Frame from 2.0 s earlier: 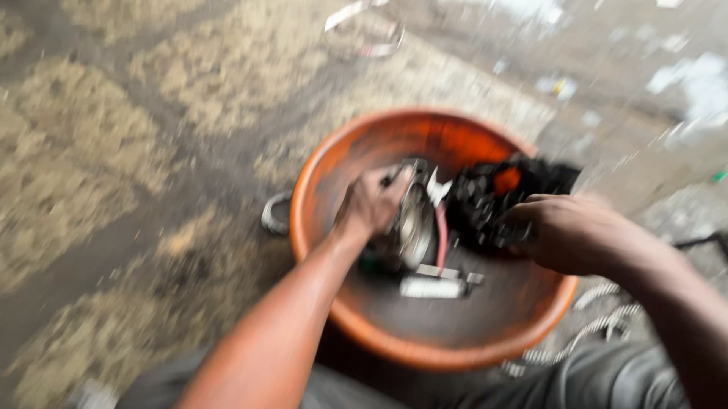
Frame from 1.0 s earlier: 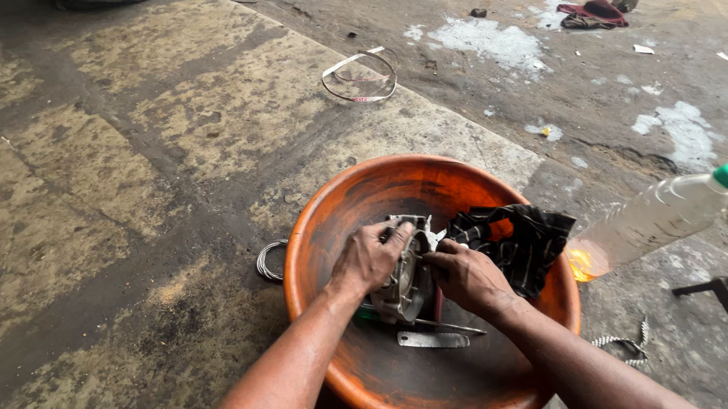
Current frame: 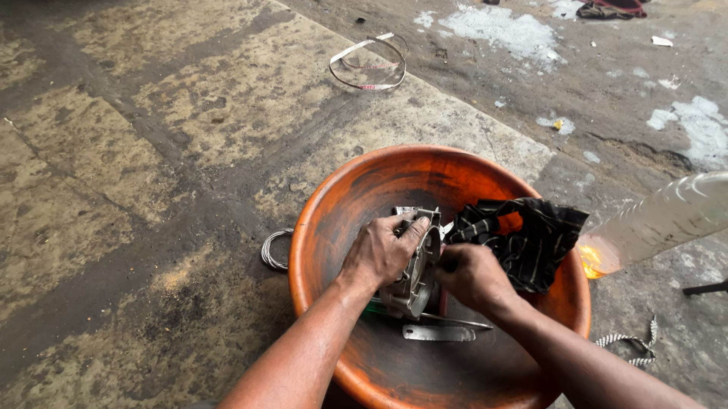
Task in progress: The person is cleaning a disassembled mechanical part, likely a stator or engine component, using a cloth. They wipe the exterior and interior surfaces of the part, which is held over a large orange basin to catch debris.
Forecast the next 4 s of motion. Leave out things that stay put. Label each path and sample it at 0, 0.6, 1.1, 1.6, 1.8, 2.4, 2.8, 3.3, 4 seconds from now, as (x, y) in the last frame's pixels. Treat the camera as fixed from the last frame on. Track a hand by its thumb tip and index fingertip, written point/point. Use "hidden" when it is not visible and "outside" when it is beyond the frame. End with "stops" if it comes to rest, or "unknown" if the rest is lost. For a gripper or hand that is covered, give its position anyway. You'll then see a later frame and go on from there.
left hand: (426, 221)/(410, 215) (426, 221)/(413, 215) (426, 221)/(414, 215) (427, 222)/(413, 217) (426, 224)/(413, 219) (426, 221)/(413, 235) (436, 270)/(392, 207) (419, 240)/(392, 213) (424, 244)/(411, 225)
right hand: (435, 273)/(435, 275) (426, 296)/(433, 294) (424, 295)/(434, 296) (426, 295)/(434, 294) (430, 276)/(438, 277) (431, 297)/(439, 295) (442, 280)/(440, 266) (429, 290)/(432, 284) (438, 282)/(441, 273)

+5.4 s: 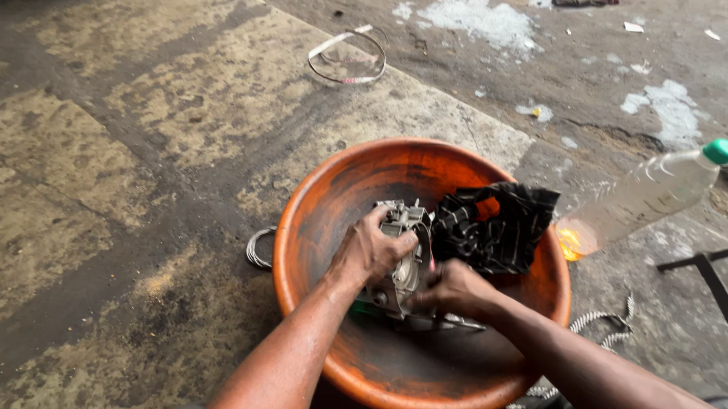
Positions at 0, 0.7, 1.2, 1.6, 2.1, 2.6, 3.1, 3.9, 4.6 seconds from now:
round metal engine casing: (400, 261) (400, 263) (403, 259) (400, 262) (403, 260) (408, 253) (406, 264) (402, 255) (371, 231)
black striped cloth: (495, 226) (495, 226) (486, 220) (457, 237) (451, 245) (454, 217) (466, 258) (513, 206) (470, 258)
left hand: (412, 238)/(395, 213) (409, 234)/(388, 212) (407, 234)/(378, 210) (410, 233)/(380, 208) (409, 246)/(388, 213) (413, 238)/(400, 209) (408, 244)/(396, 216) (400, 228)/(378, 205) (372, 202)/(354, 190)
right hand: (421, 291)/(423, 292) (448, 317)/(447, 314) (500, 254)/(500, 253) (459, 270)/(455, 263) (443, 310)/(419, 293) (453, 300)/(433, 278) (453, 295)/(432, 270) (539, 207)/(553, 173) (489, 251)/(474, 219)

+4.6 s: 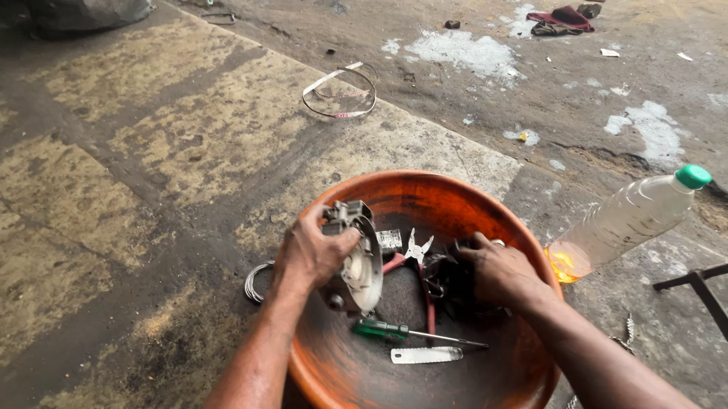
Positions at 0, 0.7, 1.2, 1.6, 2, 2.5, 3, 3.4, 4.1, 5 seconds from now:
round metal engine casing: (355, 259) (373, 272) (383, 277) (390, 273) (391, 281) (392, 283) (390, 291) (395, 289) (399, 288) (400, 295)
black striped cloth: (457, 281) (419, 371) stops
left hand: (353, 231)/(338, 219) (372, 251)/(354, 221) (386, 271)/(358, 229) (369, 249)/(371, 235) (388, 264)/(355, 228) (392, 245)/(374, 229) (394, 250)/(379, 234) (400, 248)/(380, 229) stops
right hand: (477, 273)/(460, 241) (451, 275)/(447, 267) (441, 321)/(427, 315) (455, 283)/(447, 278) (425, 287)/(419, 279) (415, 313)/(404, 306) (419, 301)/(412, 294) (411, 324)/(407, 314) (422, 300)/(422, 299) (412, 322)/(413, 319)

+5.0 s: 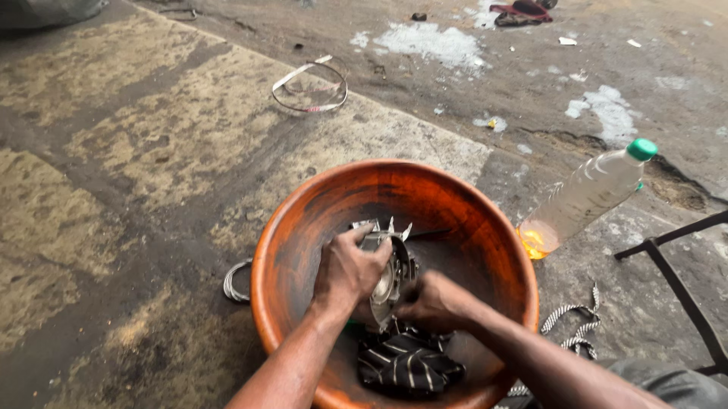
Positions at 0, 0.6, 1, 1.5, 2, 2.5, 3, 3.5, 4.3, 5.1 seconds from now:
small dark scraper blade: (411, 268) (413, 266) (404, 269) (398, 298) (398, 300) (401, 290) (404, 281) (407, 272) hidden (399, 300)
right hand: (399, 306)/(400, 304) (409, 291)/(408, 287) (408, 273)/(404, 267) (402, 295)/(403, 289) (402, 299)/(398, 294) (405, 297)/(404, 293) (404, 289)/(405, 290) (407, 289)/(407, 291) (401, 299)/(403, 293) (400, 300)/(404, 303)

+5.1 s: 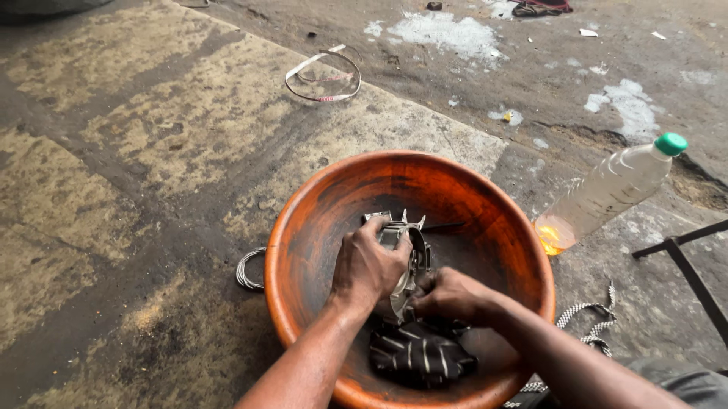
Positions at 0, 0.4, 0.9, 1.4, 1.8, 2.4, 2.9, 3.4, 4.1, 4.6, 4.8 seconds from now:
round metal engine casing: (404, 270) (403, 263) (403, 264) (403, 259) (404, 258) (404, 257) (400, 254) (387, 221) (387, 217) stops
black striped cloth: (421, 352) (421, 352) (421, 352) (421, 352) (421, 352) (421, 352) (421, 352) (417, 336) (438, 271) (427, 240) (421, 279)
small dark scraper blade: (415, 295) (421, 284) (429, 268) (425, 268) (423, 267) (423, 267) (424, 267) (452, 255) stops
left hand: (403, 233)/(387, 222) (402, 229)/(383, 217) (398, 227)/(381, 217) (394, 226)/(379, 216) (396, 229)/(379, 218) (393, 227)/(378, 219) (393, 230)/(382, 224) (368, 206)/(356, 183) (375, 203)/(356, 186) (371, 191)/(361, 192) (371, 195)/(360, 192)
right hand: (416, 296)/(420, 299) (423, 285)/(424, 281) (425, 272)/(421, 267) (416, 284)/(419, 282) (419, 276)/(418, 270) (416, 276)/(423, 280) (417, 279)/(415, 288) (434, 322)/(429, 295) (445, 253)/(455, 259) (431, 283)/(412, 252) (393, 322)/(377, 276)

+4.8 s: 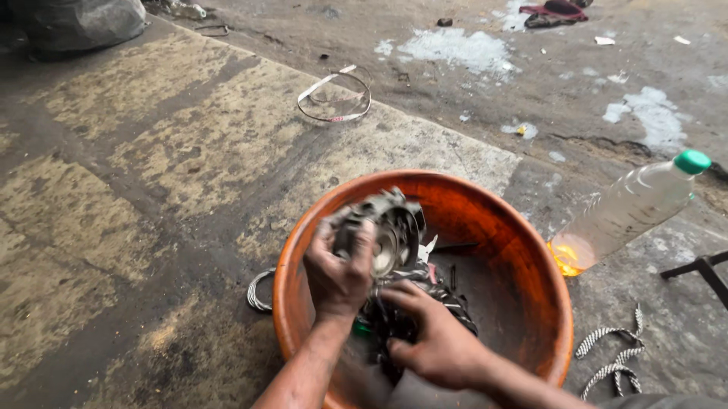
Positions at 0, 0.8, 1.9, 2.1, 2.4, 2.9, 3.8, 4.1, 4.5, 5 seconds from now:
round metal engine casing: (383, 239) (390, 254) (388, 253) (389, 248) (407, 245) (404, 247) (384, 257) (400, 281) (427, 256) (412, 281)
black striped cloth: (419, 304) (430, 293) (424, 286) (412, 306) (425, 294) (386, 305) (405, 371) stops
left hand: (362, 222)/(354, 218) (363, 228)/(359, 225) (365, 223)/(357, 215) (361, 228)/(357, 222) (380, 239)/(378, 231) (353, 233)/(357, 230) (332, 227)/(344, 234) (359, 240)/(366, 247) (371, 249)/(392, 237) (390, 279)/(404, 261)
right hand: (392, 350)/(375, 301) (431, 306)/(404, 280) (432, 312)/(412, 278) (392, 333)/(385, 301) (429, 267)/(427, 247) (371, 363)/(386, 264) (469, 295)/(454, 289) (463, 283)/(456, 280) (482, 236)/(469, 237) (484, 224)/(484, 222)

